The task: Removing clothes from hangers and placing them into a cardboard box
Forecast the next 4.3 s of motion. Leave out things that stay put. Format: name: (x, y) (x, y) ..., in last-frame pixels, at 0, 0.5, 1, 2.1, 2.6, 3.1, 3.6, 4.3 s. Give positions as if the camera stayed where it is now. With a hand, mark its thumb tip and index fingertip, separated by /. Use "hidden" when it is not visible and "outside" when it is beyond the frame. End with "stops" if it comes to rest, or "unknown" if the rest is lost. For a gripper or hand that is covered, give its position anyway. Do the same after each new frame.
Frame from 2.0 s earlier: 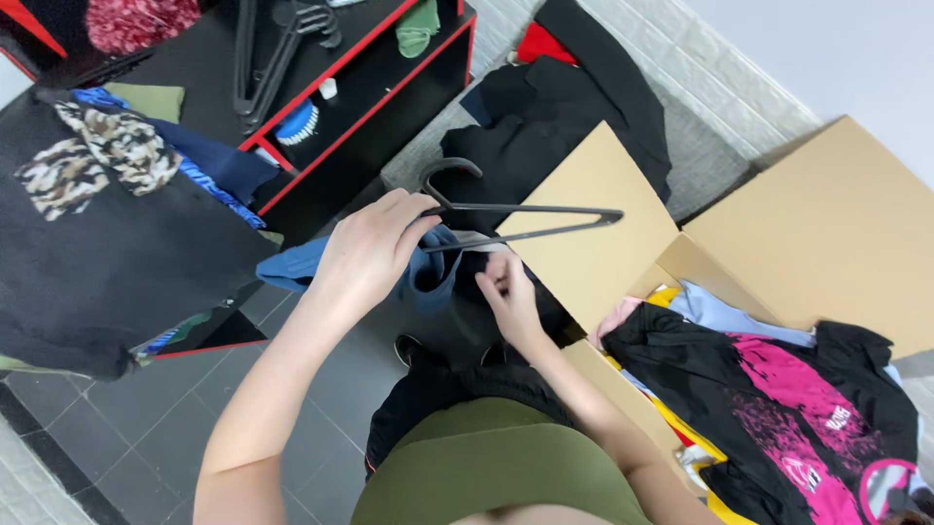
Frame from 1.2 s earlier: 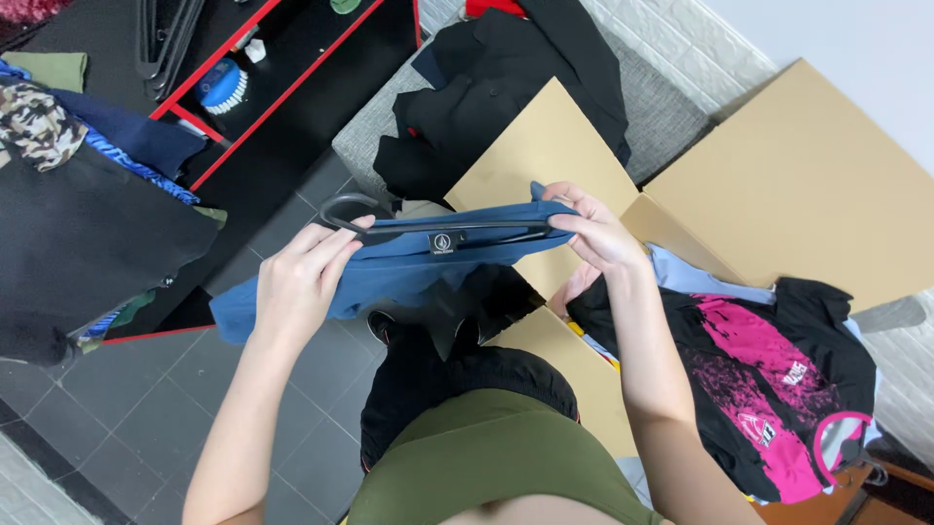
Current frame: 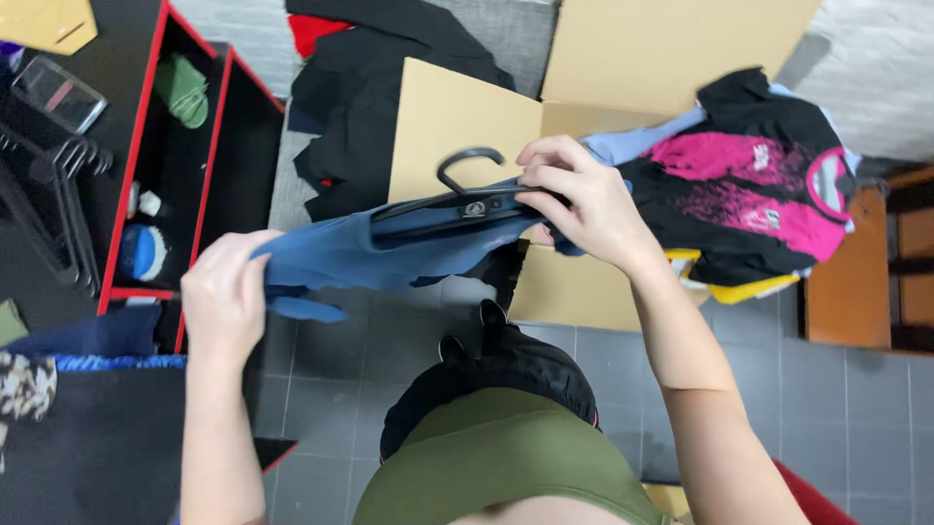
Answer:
blue T-shirt with chest logo: (401, 252) (468, 258) (543, 206) (653, 186) (664, 194) (630, 144) stops
black plastic hanger: (452, 207) (544, 210) (751, 96) (856, 159) (864, 172) hidden hidden hidden
black T-shirt with camouflage sleeves: (88, 437) (88, 437) (88, 437) (88, 437) (88, 437) (88, 437) (88, 437) (28, 466)
left hand: (270, 246)/(291, 236) (346, 188)/(360, 193) (518, 205)/(508, 196) (666, 228)/(664, 235) (630, 245)/(631, 253) (500, 292)/(507, 295) (395, 447)/(398, 438) (321, 440)/(326, 436)
right hand: (518, 192)/(520, 190) (651, 281)/(647, 238) (843, 222)/(834, 235) (836, 208)/(832, 205) (825, 223)/(839, 226) (619, 197)/(618, 196) (389, 251)/(388, 249) (19, 347)/(45, 322)

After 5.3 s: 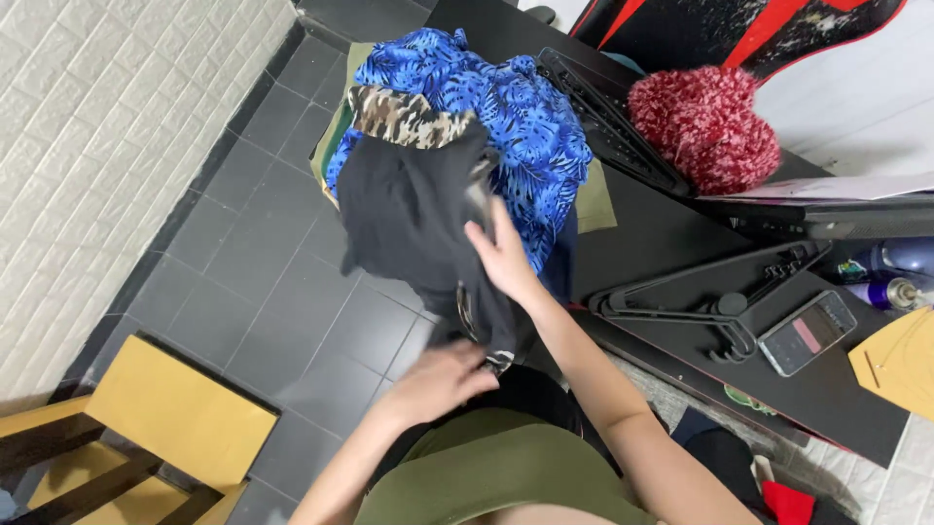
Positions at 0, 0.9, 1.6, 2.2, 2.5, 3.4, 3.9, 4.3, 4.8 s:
black T-shirt with camouflage sleeves: (423, 219) (564, 360) (529, 334) (548, 342) (531, 377) outside outside outside outside
black plastic hanger: hidden (750, 317) (716, 301) (771, 424) outside outside outside outside outside
left hand: (487, 372)/(480, 358) (525, 365)/(510, 365) (544, 330)/(549, 332) (542, 325)/(546, 329) (547, 354)/(522, 360) outside outside outside outside
right hand: (459, 224)/(482, 202) (631, 360)/(632, 346) (735, 343)/(725, 346) (805, 497)/(774, 482) outside outside outside outside outside

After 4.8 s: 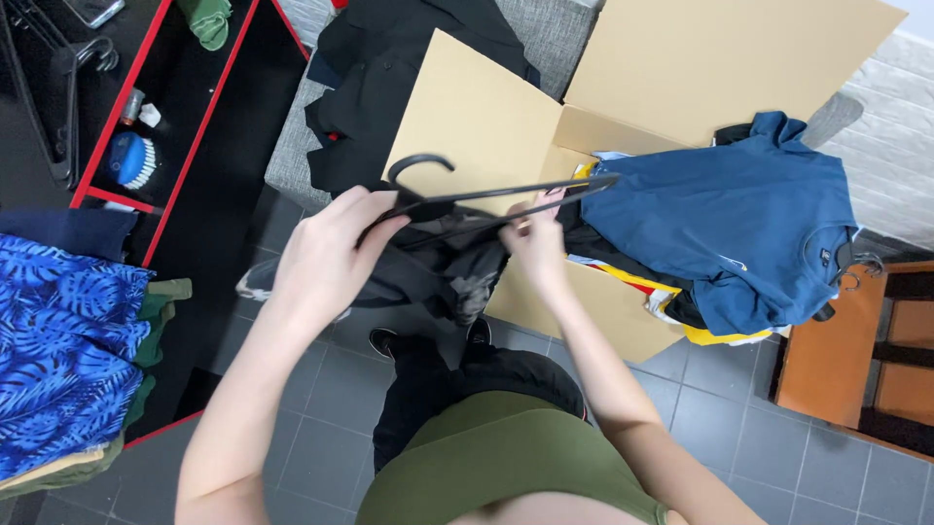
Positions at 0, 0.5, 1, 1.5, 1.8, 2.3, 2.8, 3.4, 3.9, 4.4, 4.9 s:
black T-shirt with camouflage sleeves: (416, 265) (443, 258) (476, 226) (467, 207) (466, 211) (492, 219) (606, 198) (715, 181) (716, 226) (733, 222) (733, 222)
black plastic hanger: (423, 207) (432, 205) (493, 181) (500, 148) (512, 150) (564, 162) (792, 103) (864, 172) (868, 241) (884, 232) hidden
left hand: (401, 219)/(402, 207) (392, 214)/(398, 200) (453, 184)/(459, 174) (419, 130)/(425, 119) (414, 119)/(412, 117) (442, 84)/(437, 85) (542, 157)/(546, 145) (715, 126)/(719, 94) (654, 253)/(658, 245) (576, 272)/(581, 268) (421, 314)/(428, 314)
right hand: (506, 227)/(507, 216) (583, 205)/(585, 197) (574, 200)/(568, 179) (576, 178)/(585, 177) (589, 188)/(600, 195) (658, 282)/(659, 279) (831, 253)/(821, 258) (815, 251)/(811, 252) (820, 292)/(813, 296) (794, 259)/(798, 259) (570, 191)/(569, 189)

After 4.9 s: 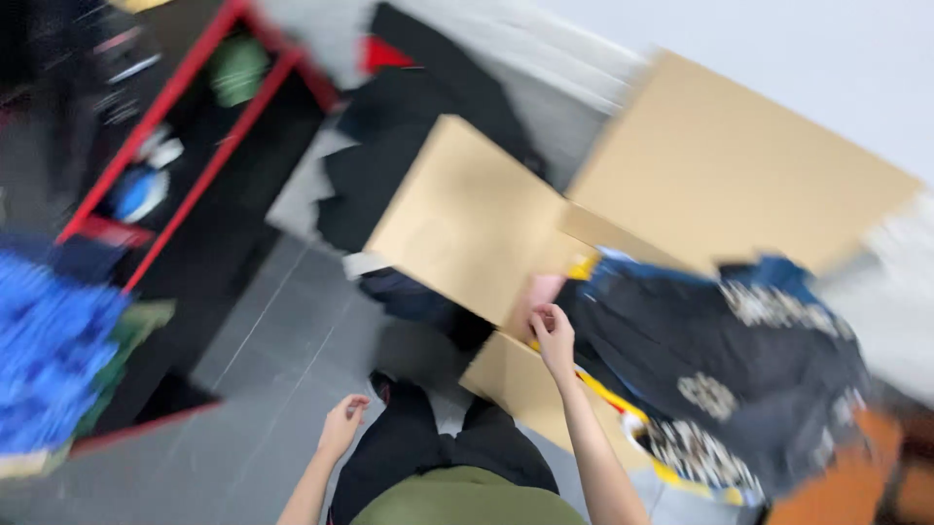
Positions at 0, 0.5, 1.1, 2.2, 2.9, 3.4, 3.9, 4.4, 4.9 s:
blue leaf-print shirt: (51, 350) (51, 350) outside outside outside outside outside outside outside
left hand: (362, 404)/(371, 403) (237, 459)/(242, 449) (196, 474)/(195, 467) outside outside outside outside outside outside/(26, 349)
right hand: (534, 315)/(533, 312) (275, 292)/(274, 288) (25, 258)/(33, 234) outside outside outside outside (94, 280)/(71, 265) (132, 189)/(134, 183)

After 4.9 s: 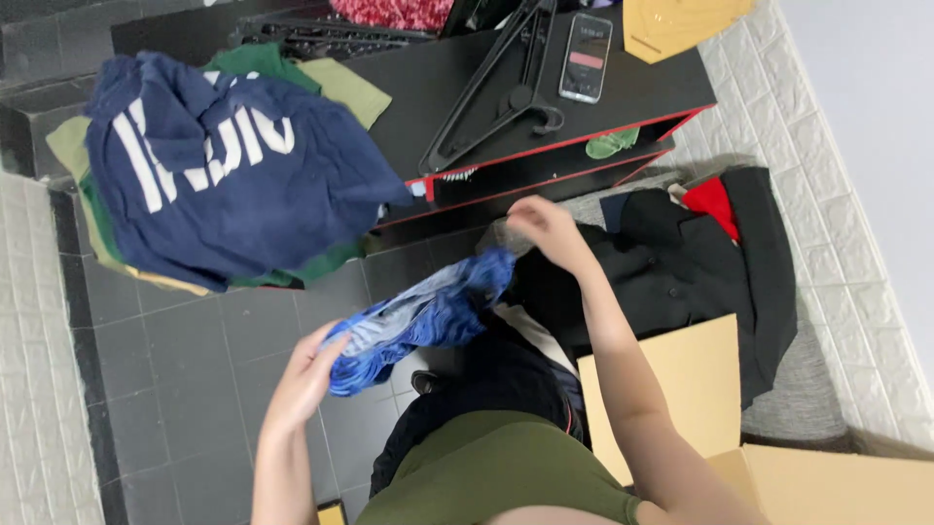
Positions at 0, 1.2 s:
blue leaf-print shirt: (416, 321) (386, 237)
black plastic hanger: (518, 98) (597, 160)
left hand: (354, 336)/(370, 322) (364, 232)/(366, 254)
right hand: (510, 220)/(512, 212) (685, 150)/(671, 143)

